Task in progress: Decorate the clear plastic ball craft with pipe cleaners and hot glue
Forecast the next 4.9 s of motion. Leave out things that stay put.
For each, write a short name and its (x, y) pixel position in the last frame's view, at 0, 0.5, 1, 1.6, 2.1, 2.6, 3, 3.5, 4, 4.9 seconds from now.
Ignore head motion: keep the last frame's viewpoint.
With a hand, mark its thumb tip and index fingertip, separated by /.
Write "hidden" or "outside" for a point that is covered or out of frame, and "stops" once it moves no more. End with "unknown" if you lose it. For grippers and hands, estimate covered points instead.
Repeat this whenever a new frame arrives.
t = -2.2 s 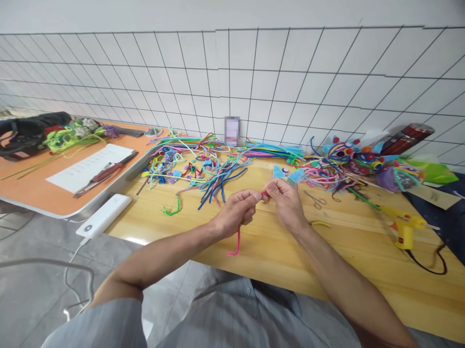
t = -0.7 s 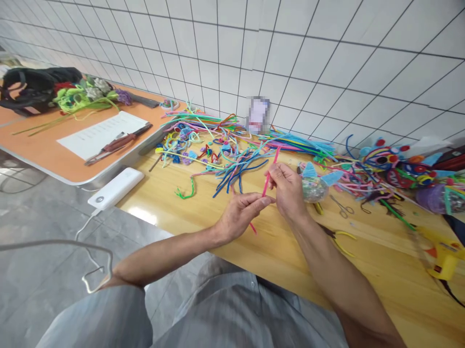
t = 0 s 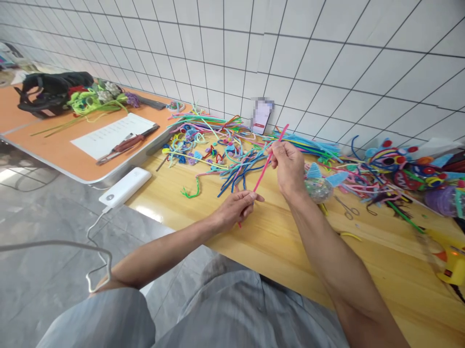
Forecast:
hot pink pipe cleaner: (262, 176) (266, 172) (260, 168) (239, 184) (240, 174) (240, 164) stops
bunch of multicolored pipe cleaners: (209, 130) (209, 130) (209, 130) (209, 130) (209, 130) (209, 130) (209, 130) (209, 130) (209, 130) (221, 124)
left hand: (260, 192)/(263, 202) (256, 205)/(260, 212) (253, 209)/(253, 215) (252, 166)/(245, 153) (246, 154)/(243, 151) (242, 145)/(239, 142) (213, 136)/(210, 129) (224, 114)/(224, 118) (213, 119)/(219, 113) (218, 118)/(220, 116)
right hand: (277, 136)/(269, 152) (280, 133)/(274, 148) (267, 131)/(264, 146) (258, 171)/(260, 167) (244, 199)/(237, 197) (244, 199)/(238, 200) (245, 201)/(240, 203) stops

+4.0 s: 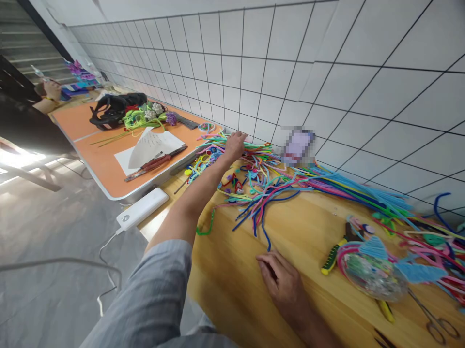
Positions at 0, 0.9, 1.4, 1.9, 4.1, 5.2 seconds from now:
bunch of multicolored pipe cleaners: (246, 153) (248, 151) (244, 150) (245, 150) (251, 141) (244, 155)
left hand: (241, 143)/(248, 137) (247, 142)/(249, 140) (240, 139)/(243, 138) (249, 128)/(251, 128) (247, 135)/(251, 135) (238, 159)/(243, 159)

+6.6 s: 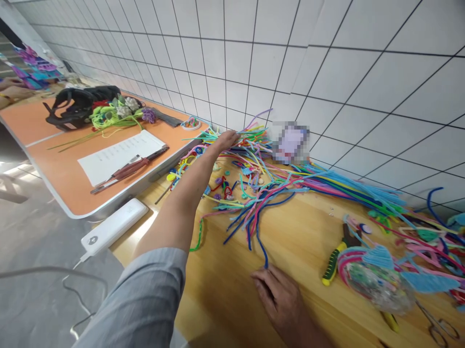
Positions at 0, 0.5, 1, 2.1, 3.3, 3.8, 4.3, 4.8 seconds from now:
bunch of multicolored pipe cleaners: (241, 142) (244, 149) (243, 152) (240, 154) (234, 151) stops
left hand: (239, 135)/(236, 142) (240, 142)/(240, 139) (242, 151)/(242, 141) (242, 146)/(243, 145) (459, 302)/(375, 280) outside outside outside
right hand: (260, 278)/(251, 281) (258, 276)/(250, 279) (263, 278)/(254, 279) (303, 154)/(305, 156) outside outside outside unknown

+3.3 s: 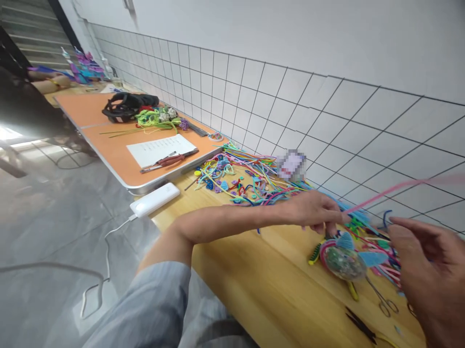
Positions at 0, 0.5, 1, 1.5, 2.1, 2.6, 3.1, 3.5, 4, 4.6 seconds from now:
light pink pipe cleaner: (392, 189) (399, 275) (377, 282) (348, 269) (283, 228) (271, 206) stops
light pink pipe cleaner: hidden hidden hidden hidden hidden hidden hidden hidden (211, 148) (288, 196)
left hand: (364, 226)/(336, 228) (387, 284)/(357, 289) (367, 301)/(337, 307) (318, 308)/(312, 307) (267, 267)/(255, 271) (254, 226)/(250, 229) (226, 155)/(225, 157) (229, 156)/(227, 155) (231, 145)/(222, 147) (292, 199)/(274, 204)
right hand: (388, 220)/(387, 214) (403, 260)/(387, 270) (398, 258)/(383, 269) unknown

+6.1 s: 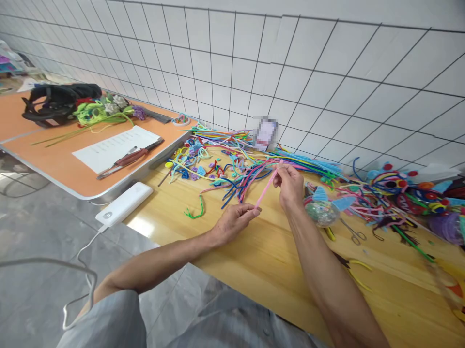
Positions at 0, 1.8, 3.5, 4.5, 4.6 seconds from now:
light pink pipe cleaner: (266, 189) (253, 179) stops
hot pink pipe cleaner: hidden hidden (233, 133) (240, 160) (256, 172)
left hand: (263, 211)/(263, 214) (222, 149)/(215, 167) (227, 144)/(227, 146) (263, 153)/(253, 156) (273, 172)/(256, 175)

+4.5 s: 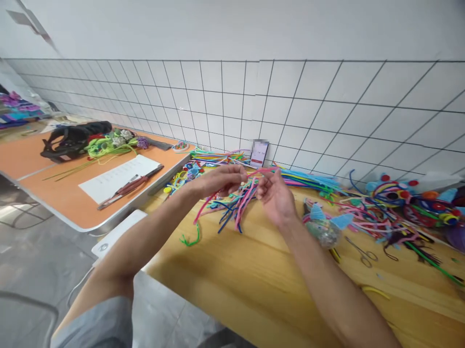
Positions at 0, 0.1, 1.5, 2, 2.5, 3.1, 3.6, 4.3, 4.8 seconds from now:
hot pink pipe cleaner: (231, 184) (246, 195) (254, 218) (266, 221) (267, 206) stops
bunch of multicolored pipe cleaners: (222, 160) (222, 160) (222, 160) (222, 160) (231, 162) (228, 147) (230, 151) (232, 156) (228, 147)
left hand: (250, 177)/(242, 180) (260, 196)/(246, 199) (248, 242)/(242, 252) (214, 170)/(214, 174) (225, 159)/(229, 156) (226, 145)/(221, 149) unknown
right hand: (273, 168)/(260, 174) (281, 166)/(271, 173) (255, 179)/(254, 190) (256, 189)/(264, 183) (249, 221)/(247, 213) (248, 221)/(246, 216) (251, 219)/(248, 214) (251, 220)/(247, 217) (251, 220)/(246, 219)

